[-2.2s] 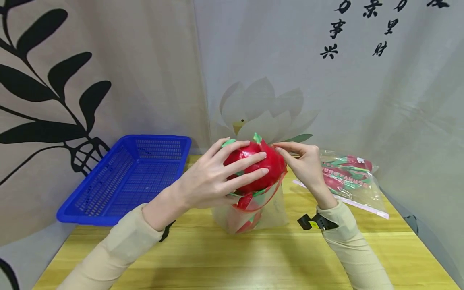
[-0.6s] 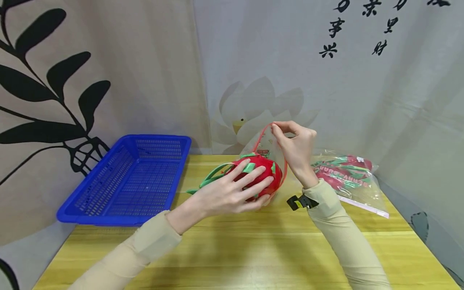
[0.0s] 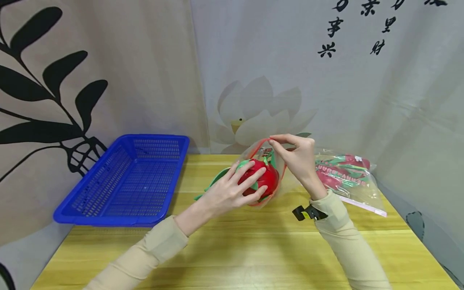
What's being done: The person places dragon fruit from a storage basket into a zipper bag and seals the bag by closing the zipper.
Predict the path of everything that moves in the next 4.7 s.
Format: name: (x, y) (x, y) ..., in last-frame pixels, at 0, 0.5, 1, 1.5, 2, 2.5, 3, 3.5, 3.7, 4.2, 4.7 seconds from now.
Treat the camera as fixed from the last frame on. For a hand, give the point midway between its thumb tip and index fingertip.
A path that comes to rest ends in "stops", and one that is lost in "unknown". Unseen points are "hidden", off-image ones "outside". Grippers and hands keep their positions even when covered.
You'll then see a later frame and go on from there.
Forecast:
dragon fruit: (253, 180) (258, 181) (260, 183) (262, 177) (264, 174) (273, 173) (274, 172) (273, 176) (272, 178) (271, 176) (262, 179)
clear bag with red zipper: (262, 169) (261, 173) (265, 172) (263, 175) (263, 174) (269, 174) (270, 173) (273, 172) (270, 174) (267, 175) (256, 180)
left hand: (254, 188) (256, 190) (258, 193) (263, 181) (267, 175) (267, 185) (271, 183) (253, 182) (238, 179) (227, 161) (220, 155)
right hand: (265, 140) (262, 152) (274, 150) (272, 150) (274, 149) (286, 144) (284, 145) (294, 141) (294, 141) (298, 141) (293, 146)

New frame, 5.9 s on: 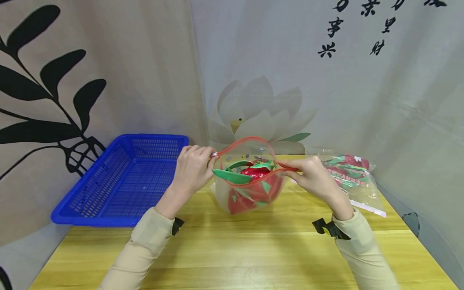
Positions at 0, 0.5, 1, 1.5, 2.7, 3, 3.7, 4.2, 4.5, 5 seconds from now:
dragon fruit: (257, 180) (261, 174) (263, 180) (255, 158) (251, 200) (251, 200) (246, 201) (247, 198) (245, 193) (247, 193)
clear bag with red zipper: (249, 179) (248, 186) (247, 187) (249, 162) (245, 187) (244, 188) (243, 187) (242, 186) (243, 182) (244, 182)
left hand: (211, 156) (202, 153) (218, 153) (212, 141) (247, 212) (250, 212) (253, 214) (257, 212) (251, 209) (252, 204)
right hand: (275, 169) (285, 157) (275, 153) (281, 138) (258, 179) (252, 178) (248, 172) (244, 175) (252, 172) (255, 168)

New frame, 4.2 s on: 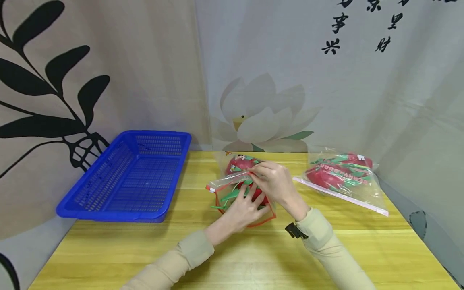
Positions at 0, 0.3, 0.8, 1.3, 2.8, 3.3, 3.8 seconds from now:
dragon fruit: (248, 196) (246, 190) (249, 190) (252, 190) (255, 186) stops
clear bag with red zipper: (243, 184) (244, 179) (246, 179) (249, 177) stops
left hand: (258, 210) (252, 206) (253, 201) (254, 198) (248, 185) (248, 182) (244, 182)
right hand: (245, 172) (253, 169) (257, 165) (255, 162) (259, 167) (246, 158) (247, 157)

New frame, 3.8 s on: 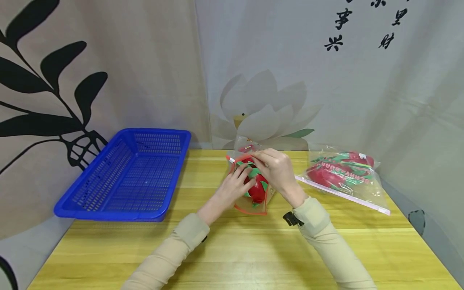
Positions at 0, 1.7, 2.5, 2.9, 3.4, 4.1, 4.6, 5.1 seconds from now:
dragon fruit: (253, 183) (255, 182) (253, 180) (255, 182) (258, 183) (263, 185) (259, 187) (259, 187)
right hand: (248, 156) (277, 196) (277, 198) (285, 195) (232, 205) (217, 202) (231, 205) (245, 208)

